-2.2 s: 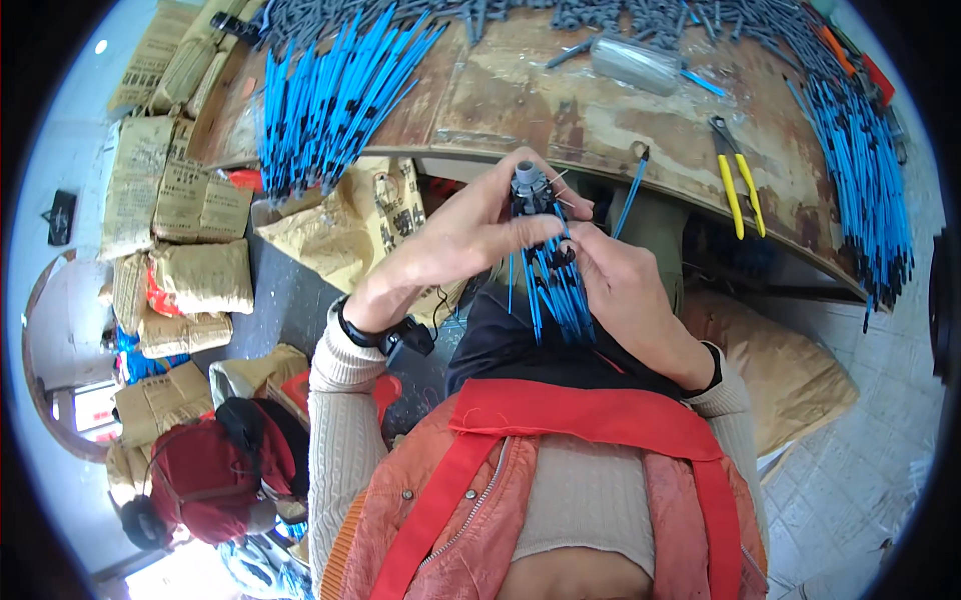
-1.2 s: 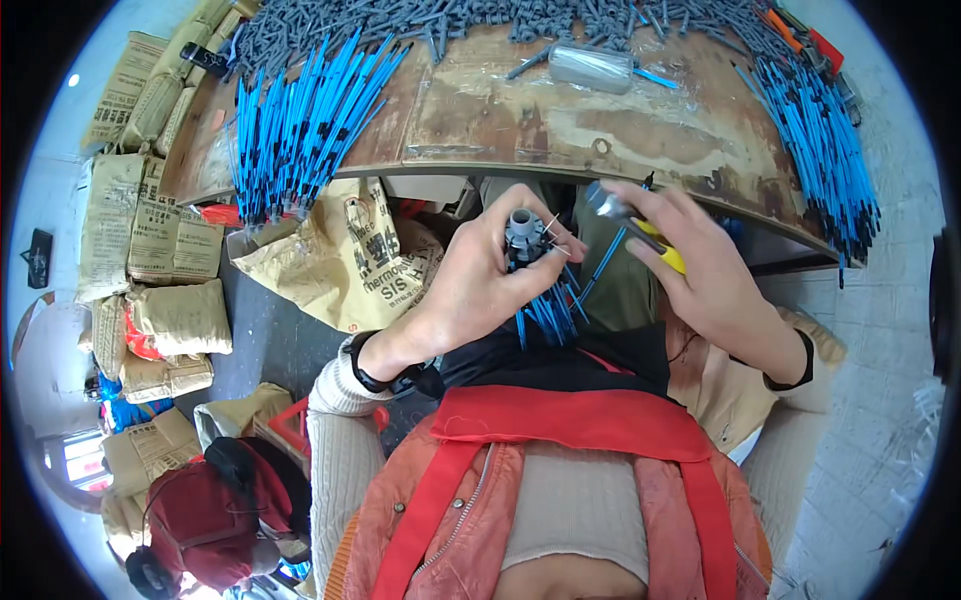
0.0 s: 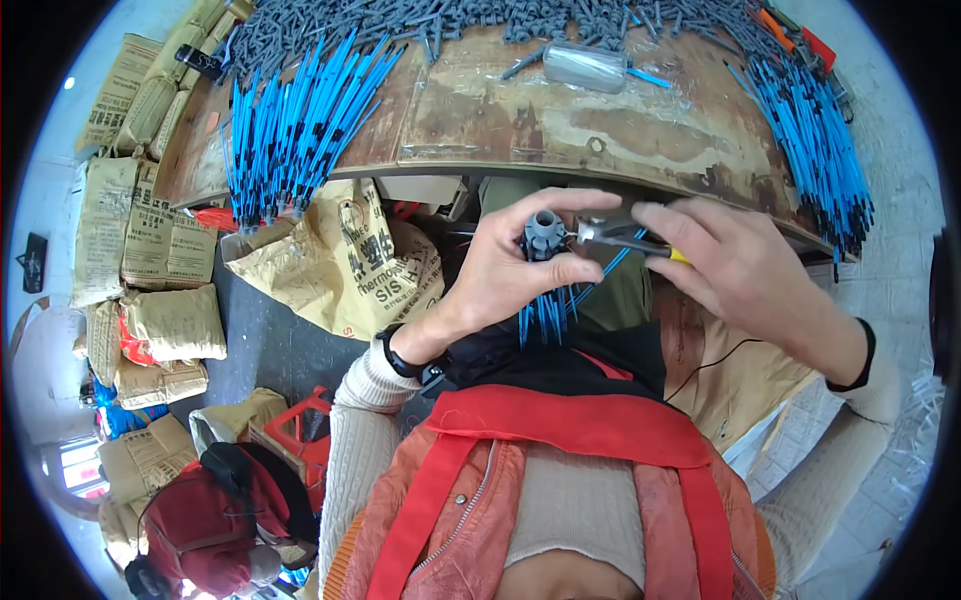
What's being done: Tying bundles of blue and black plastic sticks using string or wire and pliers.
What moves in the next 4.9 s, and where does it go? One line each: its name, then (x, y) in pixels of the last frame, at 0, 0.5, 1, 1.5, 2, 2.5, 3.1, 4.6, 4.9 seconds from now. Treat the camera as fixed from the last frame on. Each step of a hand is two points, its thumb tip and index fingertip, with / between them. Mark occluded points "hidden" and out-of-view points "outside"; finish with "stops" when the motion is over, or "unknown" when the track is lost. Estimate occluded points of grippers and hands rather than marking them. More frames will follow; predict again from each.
yellow-handled pliers: (643, 243) (646, 181) (609, 173) (622, 195) (636, 194) (601, 219) (623, 220) (599, 257) (587, 248)
small blue and black stick assembly: (547, 288) (552, 247) (536, 229) (547, 247) (549, 258) (521, 248) (542, 262) (523, 266) (504, 269)
left hand: (597, 278)/(599, 205) (591, 235)/(601, 182) (570, 221)/(576, 165) (583, 235)/(569, 203) (592, 234)/(577, 207) (547, 218)/(536, 200) (582, 253)/(576, 220) (554, 270)/(577, 209) (540, 266)/(542, 222)
right hand: (657, 262)/(659, 207) (661, 257)/(651, 219) (644, 243)/(630, 226) (627, 242)/(655, 261) (643, 235)/(663, 251) (612, 250)/(594, 226) (633, 253)/(609, 211) (615, 306)/(616, 272) (590, 279)/(613, 281)

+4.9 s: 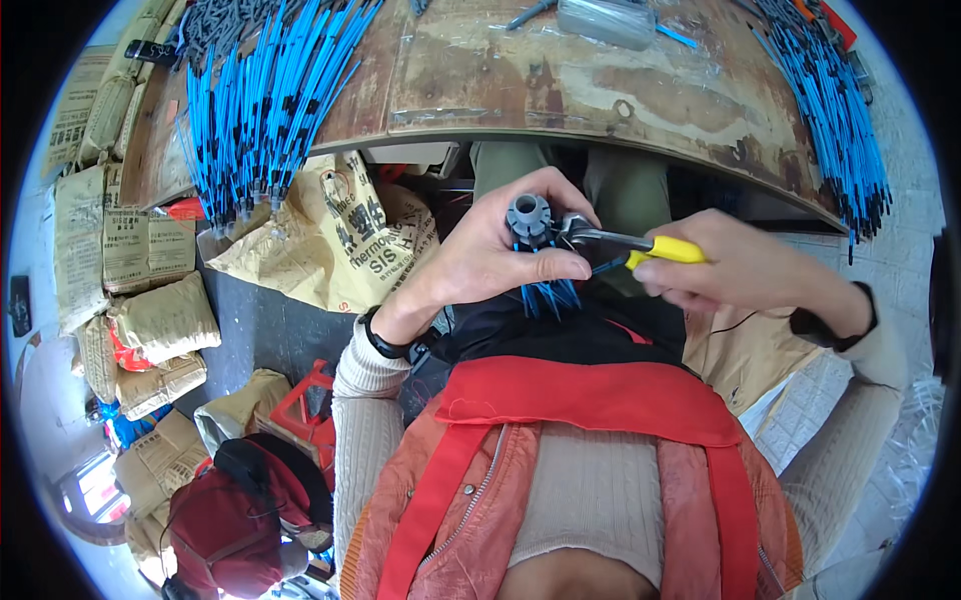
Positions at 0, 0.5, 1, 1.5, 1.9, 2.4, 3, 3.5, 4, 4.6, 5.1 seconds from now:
yellow-handled pliers: (638, 247) (631, 261) (655, 168) (765, 142) stops
small blue and black stick assembly: (544, 270) (528, 280) (497, 259) (624, 201) (588, 276) (555, 343) (588, 343) (621, 318) (632, 289) (575, 239) (601, 290)
left hand: (587, 269)/(585, 211) (573, 270)/(554, 227) (449, 155)/(447, 153) (416, 118)/(445, 135) (529, 258)/(541, 228) (549, 324)/(555, 316) (573, 328)/(582, 327) (602, 345)/(608, 304) (618, 296)/(623, 276) (554, 260)/(559, 249) (584, 314)/(586, 302)
right hand: (639, 281)/(657, 276) (624, 280)/(674, 314) (667, 200)/(685, 161) (640, 267)/(656, 126) (585, 320)/(594, 268) (567, 352)/(573, 296) (605, 348)/(594, 330) (632, 308)/(625, 296) (659, 314)/(642, 274) outside (621, 215)/(616, 208)

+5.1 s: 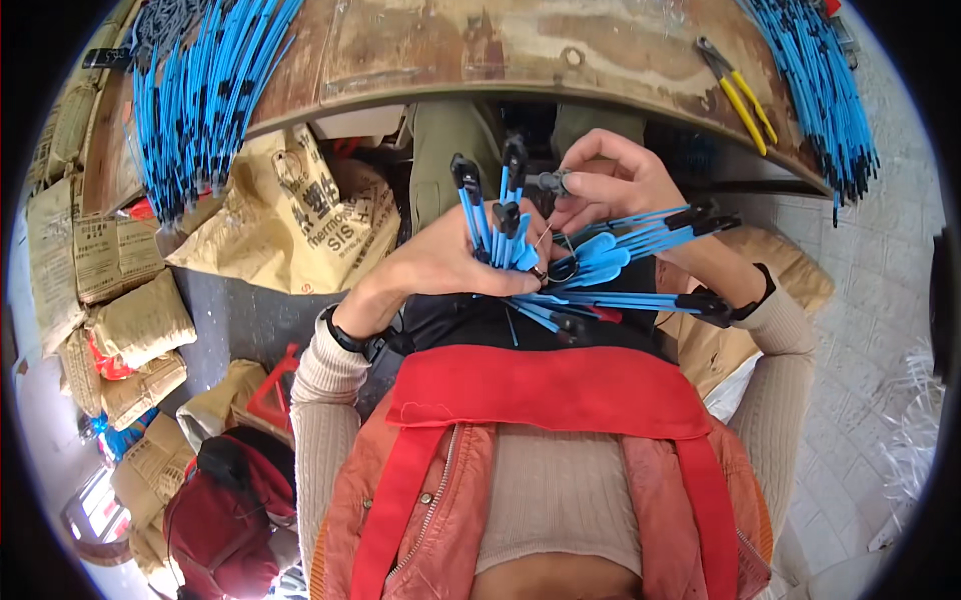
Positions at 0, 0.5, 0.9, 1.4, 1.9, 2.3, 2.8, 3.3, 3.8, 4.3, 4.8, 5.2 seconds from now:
small blue and black stick assembly: (548, 262) (541, 315) (541, 316) (536, 317) (530, 307) (521, 280) (531, 323) (520, 324) (533, 281) (546, 182) (548, 207) (547, 248)
gray slotted plastic hub: (550, 183) (550, 286) (557, 299) (550, 306) (532, 289) (527, 276) (532, 317) (523, 320) (534, 276) (533, 263) (532, 250) (532, 238)
left hand: (530, 289)/(533, 276) (533, 328)/(530, 307) (533, 326)/(530, 291) (531, 322)/(536, 278) (516, 314)/(518, 280) (517, 303)/(514, 268) (486, 312)/(512, 291) (494, 321)/(507, 300) (516, 285)/(511, 252) (515, 225)/(502, 185) (529, 231)/(520, 185) (545, 263)/(516, 209)
right hand: (568, 178)/(563, 171) (564, 255)/(558, 262) (562, 291)/(555, 275) (554, 299)/(556, 286) (562, 280)/(526, 261) (532, 306)/(532, 258) (535, 336)/(538, 299) (536, 345)/(528, 307) (546, 303)/(535, 236) (554, 175)/(561, 154) (542, 217)/(554, 187) (627, 277)/(576, 192)

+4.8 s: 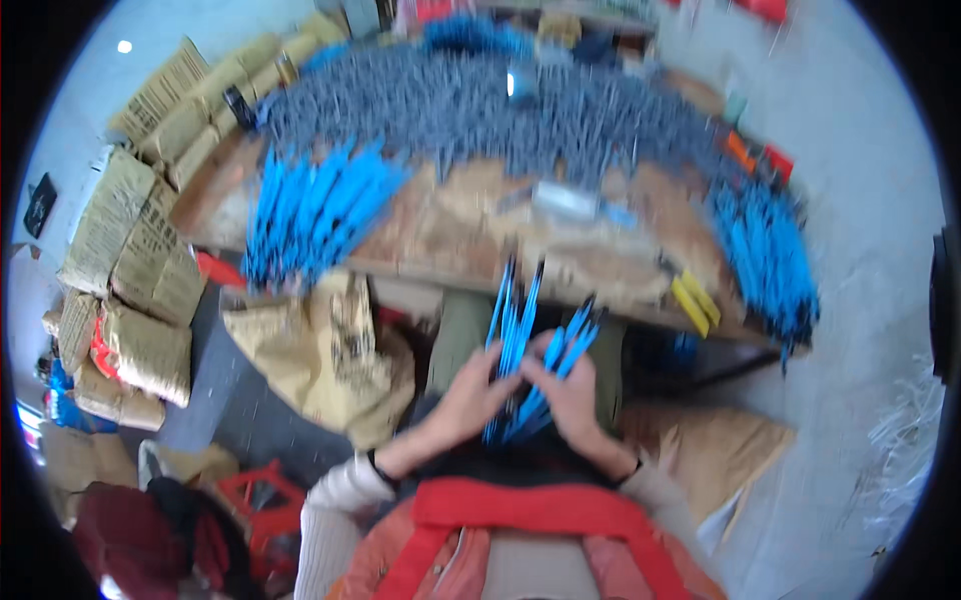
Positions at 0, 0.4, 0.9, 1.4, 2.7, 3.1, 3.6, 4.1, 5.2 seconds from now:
yellow-handled pliers: (688, 292) (688, 292) (688, 292) (688, 292) (678, 283) (586, 376) (556, 416) (568, 437) (563, 406)
small blue and black stick assembly: (533, 360) (526, 379) (528, 384) (500, 410) (529, 347) (511, 373) (513, 429) (514, 431) (511, 410)
gray slotted plastic hub: (517, 380) (517, 372) (525, 382) (498, 404) (522, 349) (502, 372) (502, 417) (502, 426) (500, 407)
left hand: (518, 375)/(517, 344) (524, 394)/(511, 357) (520, 404)/(521, 376) (497, 422)/(498, 397) (525, 360)/(526, 349) (510, 388)/(516, 373) (521, 431)/(522, 403) (524, 435)/(524, 415) (524, 441)/(533, 396)
right hand: (527, 364)/(538, 346) (572, 390)/(549, 345) (597, 395)/(560, 353) (516, 422)/(509, 419) (674, 290)/(692, 273) (583, 390)/(576, 369) (569, 415)/(547, 381) (572, 448)/(554, 422) (576, 407)/(553, 374)

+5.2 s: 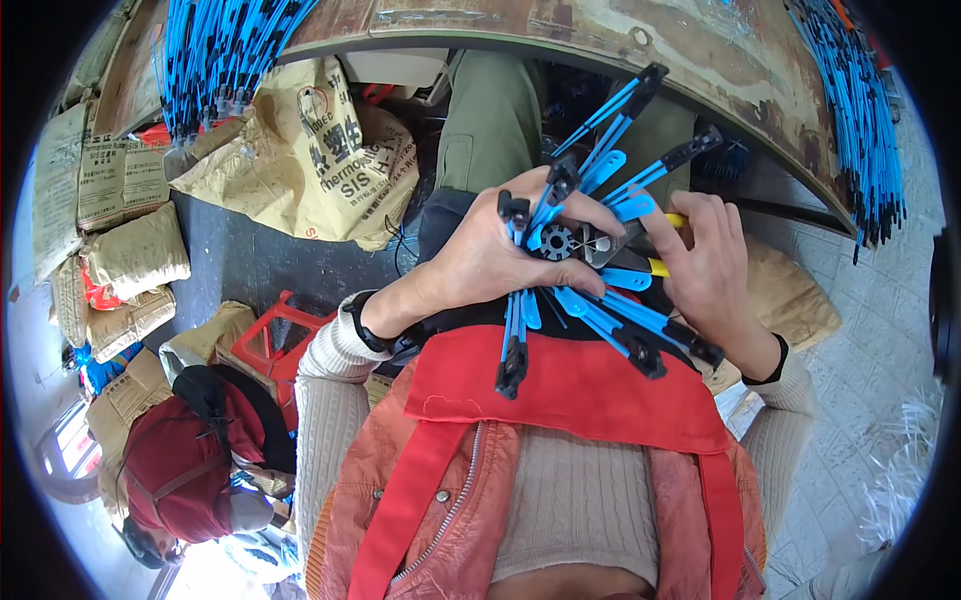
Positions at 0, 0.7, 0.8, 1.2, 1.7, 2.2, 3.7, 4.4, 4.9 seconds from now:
yellow-handled pliers: (643, 243) (619, 206) (619, 245) (597, 223) (581, 266) (673, 318) (723, 37) (747, 64) (747, 64)
small blue and black stick assembly: (574, 247) (523, 197) (516, 205) (496, 186) (498, 230) (589, 250) hidden hidden hidden
gray slotted plastic hub: (556, 242) (517, 191) (513, 204) (495, 181) (492, 223) hidden hidden hidden hidden
left hand: (591, 298)/(609, 230) (558, 232)/(558, 162) (539, 265)/(562, 196) (524, 239)/(545, 177) (522, 279)/(540, 219) (570, 303)/(570, 256) (491, 158)/(548, 153) (664, 300)/(687, 299) (629, 286)/(653, 285)
right hand: (658, 245)/(635, 195) (633, 239)/(641, 175) (629, 309)/(618, 266) (600, 261)/(601, 217) (589, 234)/(610, 319) (659, 307)/(639, 309) (726, 73)/(732, 59) unknown

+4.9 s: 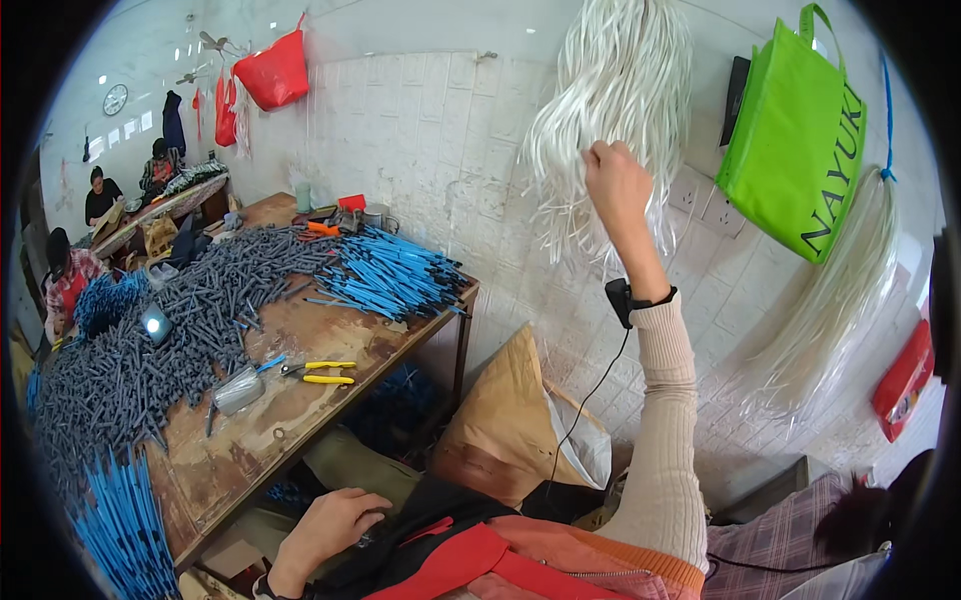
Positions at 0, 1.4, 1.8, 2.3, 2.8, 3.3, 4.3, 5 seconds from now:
white plastic string: hidden (264, 548) (152, 590) (120, 536) (129, 527) (155, 530) (340, 549) (244, 514)
large bundle of blue and black sticks: (123, 532) (123, 532) (123, 532) (123, 532) (138, 548) (168, 547) (281, 515) (190, 466)
left hand: (380, 518)/(387, 504) (244, 557)/(252, 532) unknown
right hand: (592, 151)/(598, 159) (298, 510)/(302, 535) (159, 512)/(163, 528) (109, 536)/(117, 542) (155, 509)/(156, 514) (181, 508)/(181, 519) (318, 481)/(322, 490) (218, 421)/(209, 437)

